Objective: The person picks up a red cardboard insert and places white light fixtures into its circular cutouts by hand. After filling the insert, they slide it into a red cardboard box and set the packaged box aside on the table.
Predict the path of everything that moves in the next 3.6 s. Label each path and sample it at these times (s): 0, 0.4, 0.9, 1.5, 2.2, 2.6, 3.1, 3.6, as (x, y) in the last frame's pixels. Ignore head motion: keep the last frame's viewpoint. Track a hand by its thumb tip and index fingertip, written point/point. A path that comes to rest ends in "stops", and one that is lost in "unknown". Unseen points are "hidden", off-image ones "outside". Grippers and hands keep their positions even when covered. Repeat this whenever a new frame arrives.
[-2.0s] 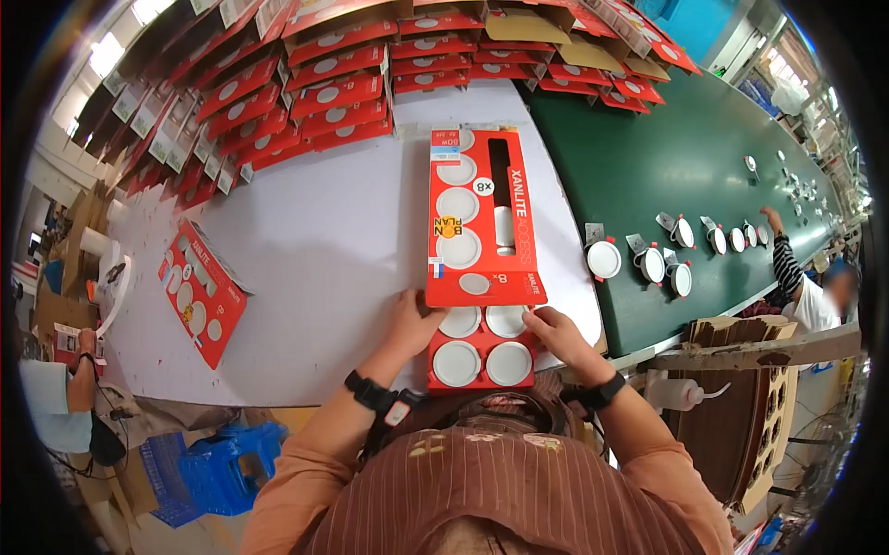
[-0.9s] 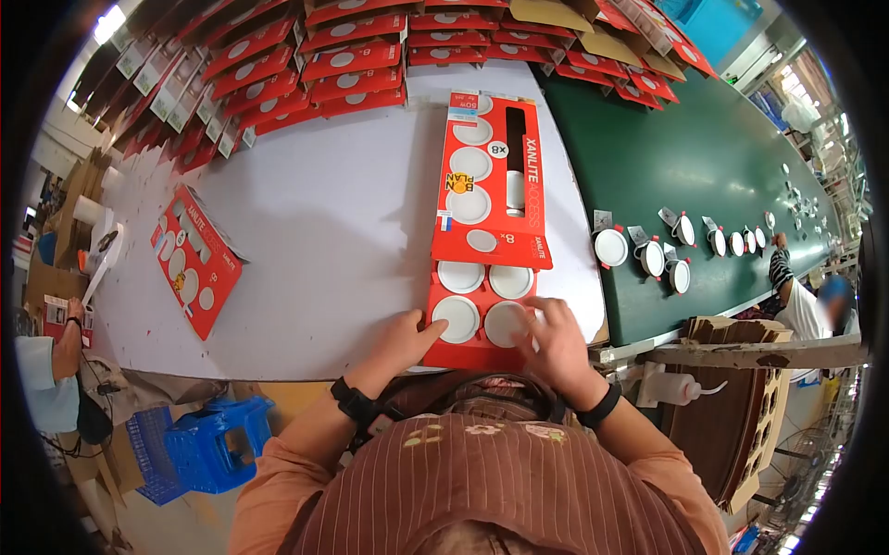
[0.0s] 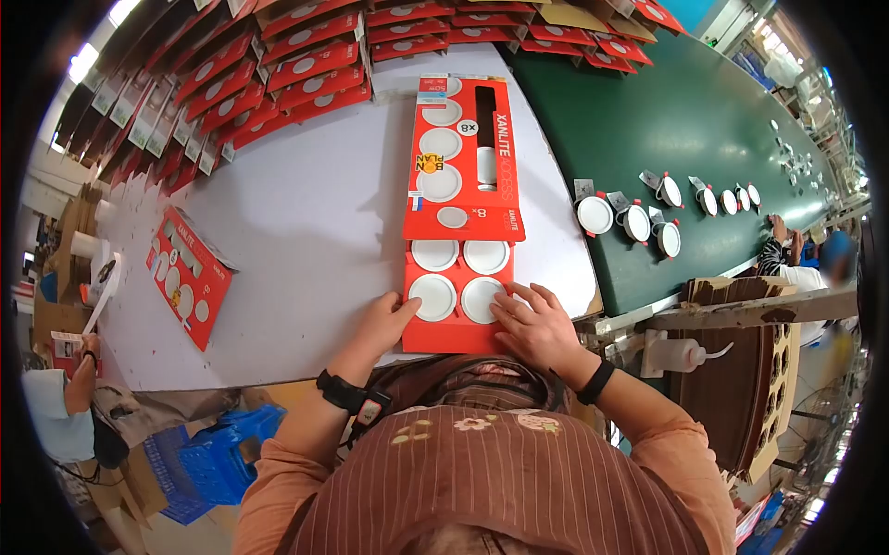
red printed Xanlite box: (463, 157) (444, 157) (425, 155) (395, 218) (413, 248) (371, 273) (194, 304) (162, 294)
red insert filled with lights: (458, 283) (407, 278) (375, 276) hidden hidden hidden hidden hidden
left hand: (417, 299)/(408, 312) (361, 292)/(351, 298) (334, 308)/(340, 298) (367, 317)/(363, 285) (348, 266)/(361, 279) (338, 298)/(343, 287) (207, 345)/(191, 323) (159, 305)/(151, 298)
right hand: (504, 335)/(498, 308) (537, 260)/(534, 241) (494, 79)/(507, 62) (463, 134)/(472, 143) (470, 243)/(465, 251) (429, 265)/(421, 256) (490, 266)/(477, 251) (596, 292)/(594, 277)

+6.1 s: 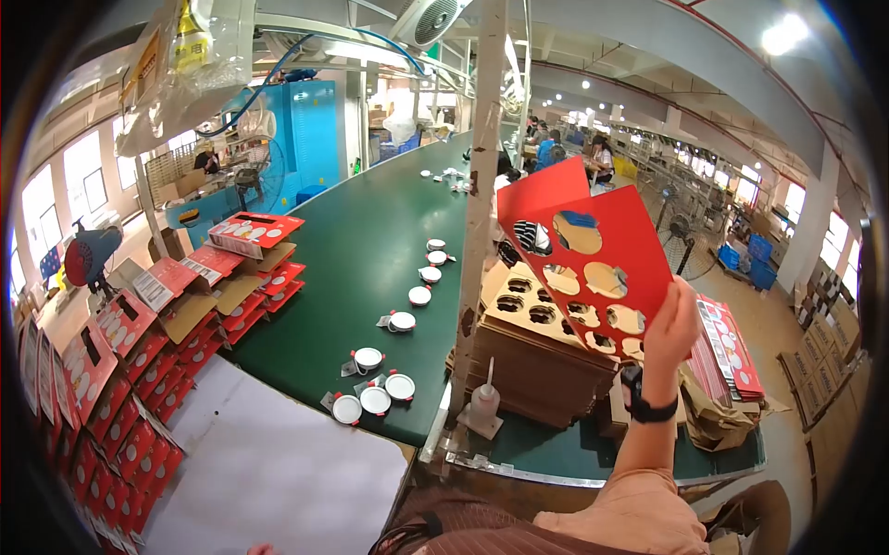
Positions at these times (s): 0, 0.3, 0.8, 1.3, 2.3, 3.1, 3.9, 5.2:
red cardboard insert with cutouts: (590, 271) (580, 313) (302, 458) outside outside outside outside (285, 536)
round white light fixture: (375, 400) (375, 400) (375, 400) (366, 401) (298, 494) (306, 512) (300, 492) (306, 499)
left hand: (269, 554)/(266, 546) (347, 496)/(307, 447) (272, 484)/(239, 461) (272, 545)/(272, 546) (301, 502)/(284, 486) (308, 526)/(289, 499) (275, 525)/(280, 528) (307, 507)/(296, 504)
right hand: (673, 286)/(671, 278) (684, 351)/(683, 345) (367, 440)/(353, 443) (359, 423)/(358, 408) (304, 496)/(293, 480) (291, 493)/(291, 497) (302, 484)/(300, 478) (314, 490)/(304, 446)

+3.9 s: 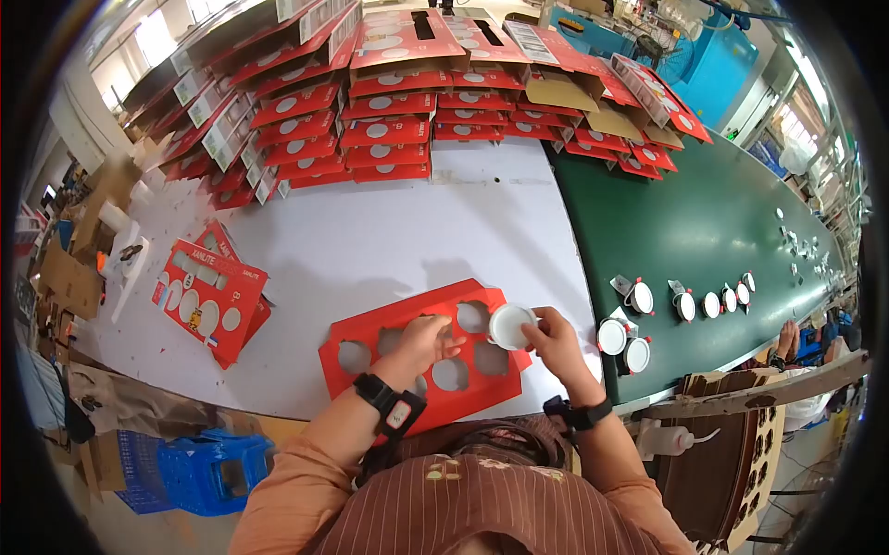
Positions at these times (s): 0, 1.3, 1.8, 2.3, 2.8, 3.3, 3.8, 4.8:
red cardboard insert with cutouts: (424, 355) (451, 338) (461, 334) (478, 327) (480, 325) (476, 325) (440, 316) (429, 313)
round white light fixture: (511, 326) (515, 345) (527, 344) (533, 345) (541, 366) (530, 350) (487, 305) (492, 305)
round white light fixture: (611, 336) (611, 336) (611, 336) (611, 336) (611, 336) (611, 336) (606, 332) (535, 359)
left hand: (449, 317)/(448, 324) (517, 357)/(506, 338) (520, 351)/(494, 351) (521, 347)/(501, 348) (531, 367)/(506, 359) (522, 357)/(504, 344) (477, 318)/(460, 284) (507, 377)/(528, 327)
right hand: (525, 325)/(526, 318) (541, 352)/(567, 305) (549, 350)/(570, 339) (574, 343)/(597, 315) (556, 345)/(561, 338) (553, 354)/(571, 319) (604, 339)/(622, 329) (541, 365)/(542, 347)

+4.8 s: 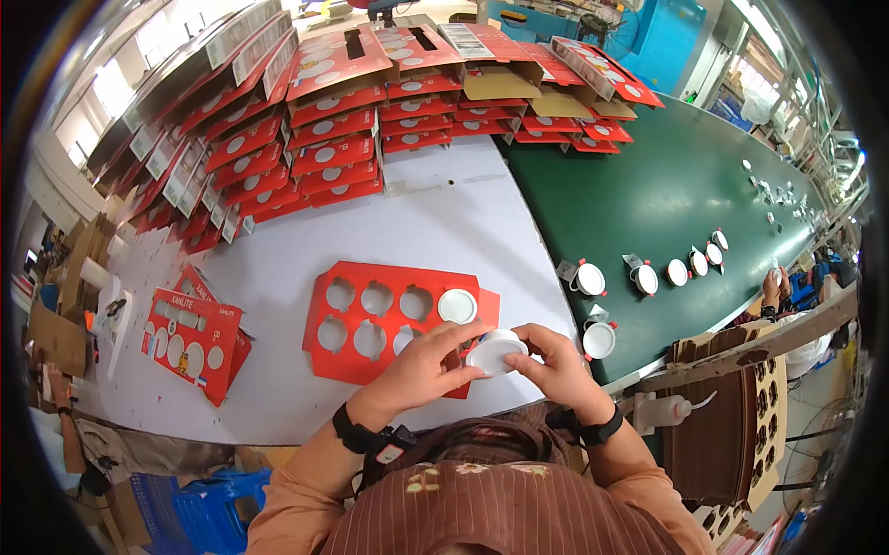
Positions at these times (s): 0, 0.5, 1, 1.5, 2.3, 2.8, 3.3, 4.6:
red cardboard insert with cutouts: (396, 325) (396, 325) (396, 327) (405, 340) (414, 331) (422, 334) (424, 321) (404, 318)
round white light fixture: (457, 305) (457, 305) (462, 306) (467, 311) (477, 308) (479, 308) (480, 302) (466, 299)
round white light fixture: (496, 354) (487, 360) (482, 349) (478, 354) (484, 354) (481, 357) (478, 352) hidden
round white light fixture: (599, 340) (599, 340) (599, 340) (599, 340) (599, 340) (599, 340) (599, 340) (485, 354)
left hand: (475, 375)/(487, 323) (446, 379)/(433, 329) (445, 351)/(439, 344) (459, 364)/(442, 350) (478, 367)/(455, 345) (474, 366)/(444, 341) (472, 358)/(452, 357) (474, 362)/(477, 334)
right hand: (506, 358)/(506, 340) (496, 360)/(496, 354) (495, 347)/(502, 336) (492, 352)/(499, 358) (496, 357)/(506, 340) stops

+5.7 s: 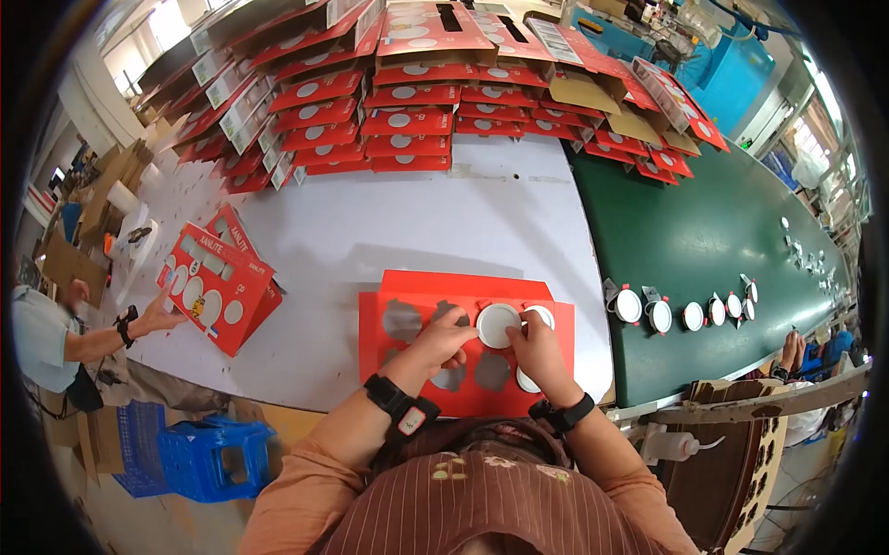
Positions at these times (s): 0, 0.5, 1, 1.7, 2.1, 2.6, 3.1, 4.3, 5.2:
red cardboard insert with cutouts: (465, 347) (467, 348) (468, 344) (463, 339) (459, 304) (459, 306) (459, 306) (468, 319) (474, 317)
round white light fixture: (539, 318) (535, 322) (532, 327) (521, 323) (509, 284) (518, 281) (518, 281) (530, 297) (536, 302)
round white light fixture: (529, 377) (528, 379) (545, 365) (522, 339) (510, 326) (525, 323) (525, 323) (537, 336) (531, 345)
round white light fixture: (497, 325) (492, 328) (494, 327) (484, 319) (472, 282) (479, 281) (479, 281) (492, 296) (496, 297)
round white light fixture: (626, 305) (626, 305) (626, 305) (626, 305) (626, 306) (569, 314) (520, 357) (493, 340) (492, 343)
left hand: (477, 330)/(465, 314) (483, 336)/(464, 319) (485, 337)/(466, 318) (470, 327)/(452, 305) (458, 296)/(438, 276) (542, 333)/(547, 287) (516, 360)/(522, 330) (487, 356)/(466, 334) (481, 350)/(463, 331)
right hand: (512, 327)/(520, 317) (509, 325)/(514, 316) (504, 359)/(506, 328) (517, 360)/(517, 344) (625, 310)/(635, 321) (573, 328)/(592, 309) (532, 366)/(538, 343) (507, 337)/(517, 336) (495, 390)/(503, 352)

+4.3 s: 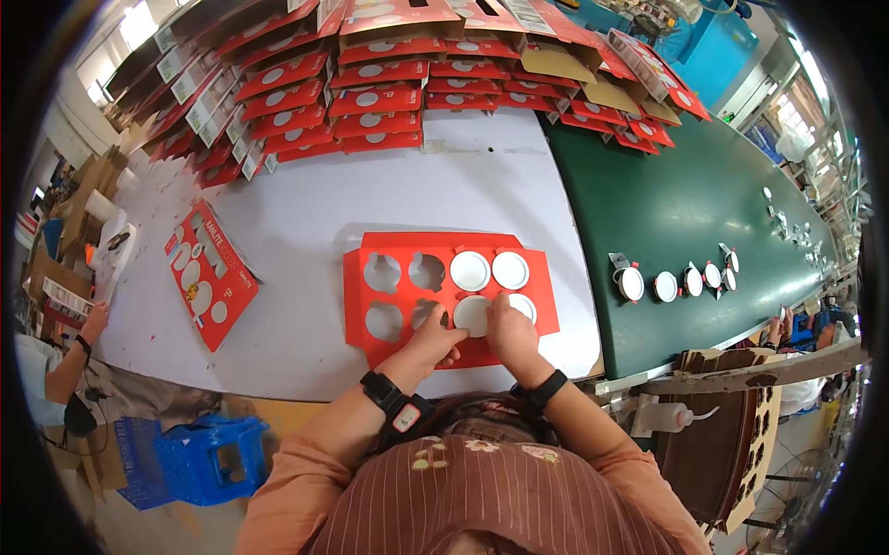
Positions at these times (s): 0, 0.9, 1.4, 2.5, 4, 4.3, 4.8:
red cardboard insert with cutouts: (447, 296) (453, 293) (454, 285) (479, 284) (489, 316) stops
round white light fixture: (510, 269) (516, 274) (510, 260) (541, 265) (553, 288) stops
round white light fixture: (520, 309) (514, 318) (508, 302) hidden (560, 331) stops
round white light fixture: (469, 271) (475, 271) (468, 259) (501, 261) (519, 285) stops
round white light fixture: (474, 315) (473, 318) (467, 303) hidden (512, 346) (513, 344) hidden
round white light fixture: (631, 283) (631, 283) (631, 283) (526, 325) (480, 292) stops
left hand: (468, 332)/(446, 310) (462, 327)/(443, 308) (460, 309)/(449, 298) (507, 330)/(520, 294) (464, 304)/(450, 291) stops
right hand: (488, 311)/(498, 310) (480, 367)/(485, 327) (596, 293)/(610, 279) (525, 329)/(539, 303) (490, 291)/(496, 284) (493, 289)/(497, 285) (487, 323)/(492, 293)

